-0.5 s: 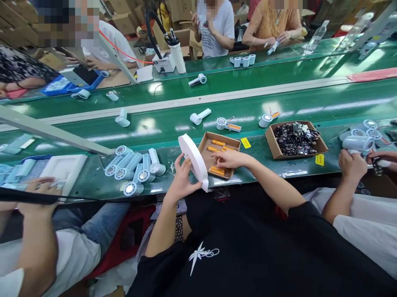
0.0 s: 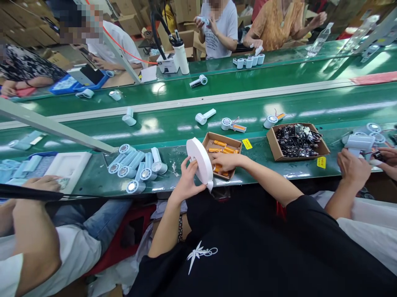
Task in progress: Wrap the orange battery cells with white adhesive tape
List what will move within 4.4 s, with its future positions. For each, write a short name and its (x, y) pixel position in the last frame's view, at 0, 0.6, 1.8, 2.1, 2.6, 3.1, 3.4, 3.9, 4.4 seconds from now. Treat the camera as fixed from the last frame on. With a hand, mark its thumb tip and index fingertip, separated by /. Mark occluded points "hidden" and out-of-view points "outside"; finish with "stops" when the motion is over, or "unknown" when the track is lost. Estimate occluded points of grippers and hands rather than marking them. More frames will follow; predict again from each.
white adhesive tape roll: (200, 161) (198, 164) (202, 153) (230, 177) (220, 156) stops
orange battery cell: hidden (215, 155) (232, 152) (295, 112) (292, 152) (263, 131) (232, 119) hidden hidden
light blue handheld fan housing: (205, 116) (205, 116) (205, 116) (205, 116) (215, 124) (221, 128) (223, 121) (227, 126) hidden
left hand: (205, 182)/(204, 163) (203, 184)/(203, 166) (196, 172)/(211, 157) (222, 193)/(230, 175) unknown
right hand: (220, 173)/(215, 168) (219, 157)/(217, 155) (228, 155)/(227, 146) (281, 115)/(281, 111) (292, 155)/(301, 152) (259, 133)/(262, 123) (229, 123)/(229, 113) (227, 128)/(224, 123) (235, 123)/(234, 126)

